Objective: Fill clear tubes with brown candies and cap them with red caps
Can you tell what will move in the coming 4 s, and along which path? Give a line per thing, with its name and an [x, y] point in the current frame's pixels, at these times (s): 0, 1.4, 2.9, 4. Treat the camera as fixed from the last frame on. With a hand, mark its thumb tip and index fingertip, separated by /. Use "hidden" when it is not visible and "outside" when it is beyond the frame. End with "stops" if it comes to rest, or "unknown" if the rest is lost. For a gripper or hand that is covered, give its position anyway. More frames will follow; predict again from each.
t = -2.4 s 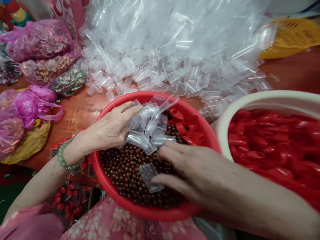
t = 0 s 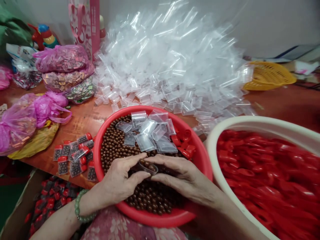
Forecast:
clear plastic tube: [147, 167] [145, 171] [146, 173] [152, 179]
red cap: hidden hidden [162, 169] [153, 172]
left hand: [150, 174]/[151, 155] [153, 176]/[156, 173] [159, 173]/[159, 172] [167, 189]/[167, 187]
right hand: [151, 177]/[140, 166] [182, 152]/[181, 154] [164, 175]/[162, 169] [157, 178]/[148, 174]

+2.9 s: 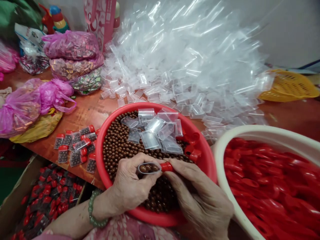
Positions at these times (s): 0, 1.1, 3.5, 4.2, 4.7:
clear plastic tube: [149, 169] [154, 176] hidden hidden hidden
red cap: [166, 167] [157, 169] [85, 141] hidden hidden
clear plastic tube: [171, 147] [171, 147] [171, 147] [167, 146] [162, 148]
left hand: [163, 171]/[163, 169] [168, 187]/[168, 185] [72, 141]/[87, 144] [94, 141]/[95, 135] [132, 158]/[133, 152]
right hand: [167, 173]/[166, 166] [162, 175]/[152, 170] [172, 170]/[176, 148] [166, 151]/[166, 142] [167, 151]/[164, 146]

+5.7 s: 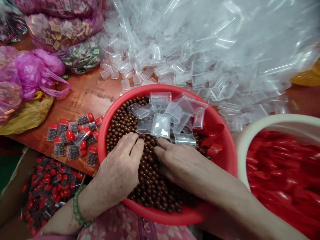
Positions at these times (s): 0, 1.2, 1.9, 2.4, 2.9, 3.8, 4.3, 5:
clear plastic tube: hidden [163, 163] [165, 167] [161, 166] [160, 166] [154, 163] [154, 165] [145, 165]
left hand: [134, 155]/[143, 141] [175, 172]/[181, 158] [182, 188]/[176, 160] [175, 186]/[172, 160] [177, 184]/[172, 164] [165, 174]/[164, 161] [164, 177]/[164, 163] [169, 171]/[166, 168]
right hand: [165, 158]/[159, 163] [176, 182]/[159, 153] [177, 178]/[169, 162] [171, 175]/[173, 172] [175, 175]/[170, 162] [157, 178]/[152, 143] [164, 179]/[157, 159] [188, 174]/[184, 162]

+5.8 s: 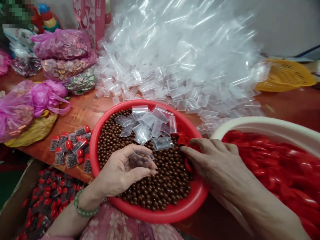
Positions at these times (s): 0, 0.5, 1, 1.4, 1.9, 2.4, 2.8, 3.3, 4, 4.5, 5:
clear plastic tube: [140, 159] [134, 165] [125, 160] [126, 161] [129, 168] [129, 166] [126, 162] [127, 160] [128, 165] [122, 167] [119, 164]
red cap: hidden [174, 153] [147, 152] [141, 159] [132, 160] [139, 151] hidden hidden hidden hidden [132, 149]
red cap: hidden [163, 167] [141, 157] hidden hidden hidden hidden hidden hidden hidden hidden
left hand: [156, 171]/[152, 155] [154, 182]/[146, 162] [148, 169]/[139, 159] [150, 169]/[141, 161] [155, 179]/[147, 168] [153, 180]/[145, 165] [129, 180]/[142, 153] [121, 145]/[142, 151] [126, 154]/[144, 157] [123, 156]/[143, 155] [120, 158]/[142, 153]
right hand: [194, 155]/[181, 150] [164, 162]/[168, 140] [147, 155]/[146, 145] [144, 160]/[146, 150] [143, 158]/[137, 155] [147, 148]/[146, 140] [147, 168]/[151, 175] [149, 162]/[145, 164] [140, 154]/[134, 158] [137, 169]/[132, 174] [138, 133]/[136, 134]

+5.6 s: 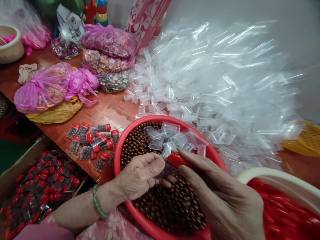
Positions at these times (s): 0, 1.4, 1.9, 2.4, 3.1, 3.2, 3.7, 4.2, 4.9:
clear plastic tube: [167, 170] [168, 193] [168, 208] [131, 185] [103, 125] stops
red cap: [178, 160] hidden [171, 193] [136, 175] [108, 120] stops
clear plastic tube: [189, 167] [189, 167] [189, 167] [189, 167] [185, 173] [184, 173] [175, 174] [179, 176] [159, 164]
left hand: [169, 161]/[172, 166] [168, 162]/[191, 185] [173, 196]/[180, 197] [132, 159]/[142, 167] [126, 148]/[129, 137] [135, 157]/[141, 145] [158, 178]/[162, 156] [174, 177]/[180, 173] [161, 168]/[166, 167]
right hand: [180, 167]/[179, 151] [166, 197]/[178, 167] unknown

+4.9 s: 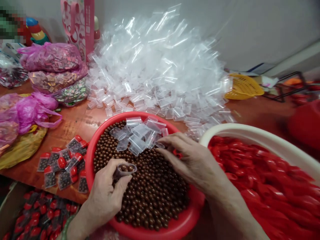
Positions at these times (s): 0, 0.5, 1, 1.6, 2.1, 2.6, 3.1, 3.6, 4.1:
clear plastic tube: [125, 171] [127, 168] [132, 176] [134, 192] [133, 188] [138, 190] [139, 182] [147, 184] [144, 185]
red cap: hidden hidden [173, 158] [138, 177] [150, 181] [144, 171] [152, 152] [158, 159] [158, 171]
red cap: hidden hidden hidden hidden hidden hidden [152, 175] [157, 180] [157, 188]
left hand: [129, 174]/[133, 170] [131, 172]/[134, 167] [140, 185]/[142, 174] [148, 200]/[143, 196] [146, 198]/[144, 187] [146, 201]/[149, 193] [159, 192]/[148, 182] [150, 190]/[150, 184] [144, 186]/[152, 184]
right hand: [161, 147]/[157, 144] [173, 150]/[174, 149] [173, 168]/[163, 157] [154, 183]/[135, 177] [150, 189]/[147, 188] [145, 176]/[143, 176] [150, 156]/[152, 145] [156, 157]/[156, 156] [157, 180]/[150, 164]

